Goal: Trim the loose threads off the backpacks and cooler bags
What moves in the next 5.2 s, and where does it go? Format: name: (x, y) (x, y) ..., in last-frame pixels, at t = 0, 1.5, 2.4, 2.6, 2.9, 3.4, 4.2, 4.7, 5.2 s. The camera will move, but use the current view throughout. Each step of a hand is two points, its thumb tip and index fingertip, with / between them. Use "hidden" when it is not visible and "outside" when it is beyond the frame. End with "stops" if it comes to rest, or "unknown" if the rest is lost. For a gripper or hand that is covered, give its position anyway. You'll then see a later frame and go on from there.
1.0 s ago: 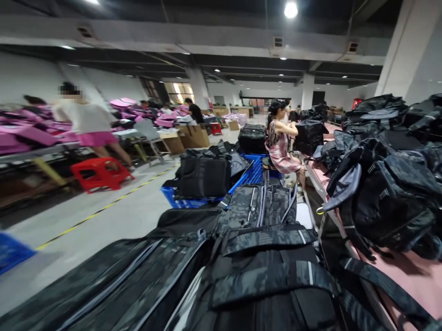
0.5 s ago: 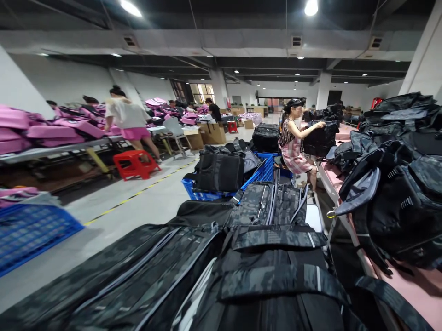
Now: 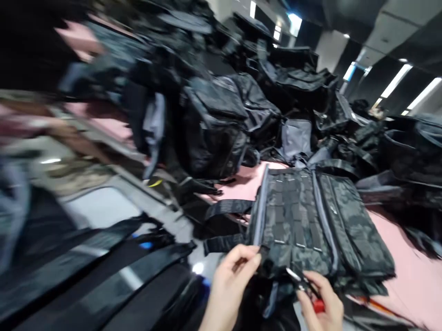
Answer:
dark camouflage backpack: (311, 230) (312, 225) (311, 227) (310, 227) (309, 224) (308, 224) (306, 223) stops
red-handled thread snips: (308, 292) (297, 283) (317, 322) (315, 324) (323, 313) (319, 295) (313, 289) (324, 292) (326, 292)
left hand: (261, 254)/(256, 263) (269, 263)/(262, 275) (270, 293)/(278, 300) (270, 293)/(278, 300) (287, 293)/(290, 284) (302, 272)/(299, 279) (301, 275)/(300, 279) (299, 270)/(298, 269) (300, 259)/(294, 271)
right hand: (303, 293)/(306, 278) (291, 284)/(291, 275) (305, 313)/(298, 308) (301, 318)/(295, 313) (314, 297)/(311, 295) (313, 295)/(315, 281) (308, 288)/(310, 276) (317, 282)/(321, 274) (318, 286)/(323, 278)

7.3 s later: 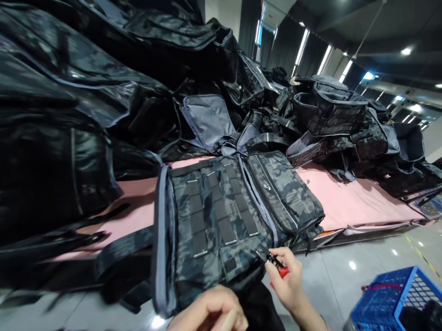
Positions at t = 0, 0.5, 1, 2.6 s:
red-handled thread snips: (276, 265) (286, 238) (313, 254) outside
right hand: (268, 266)/(269, 257) (288, 220)/(280, 223) (305, 237)/(304, 241) (207, 305)/(201, 330)

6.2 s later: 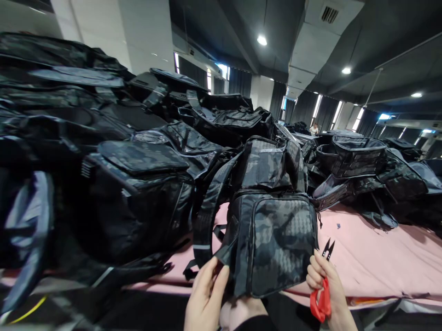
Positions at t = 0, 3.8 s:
dark camouflage backpack: (271, 221) (275, 249)
red-handled thread snips: (323, 276) (350, 325)
left hand: (227, 267)/(224, 255) (262, 278)/(258, 287)
right hand: (317, 254)/(322, 268) (334, 303)/(340, 309)

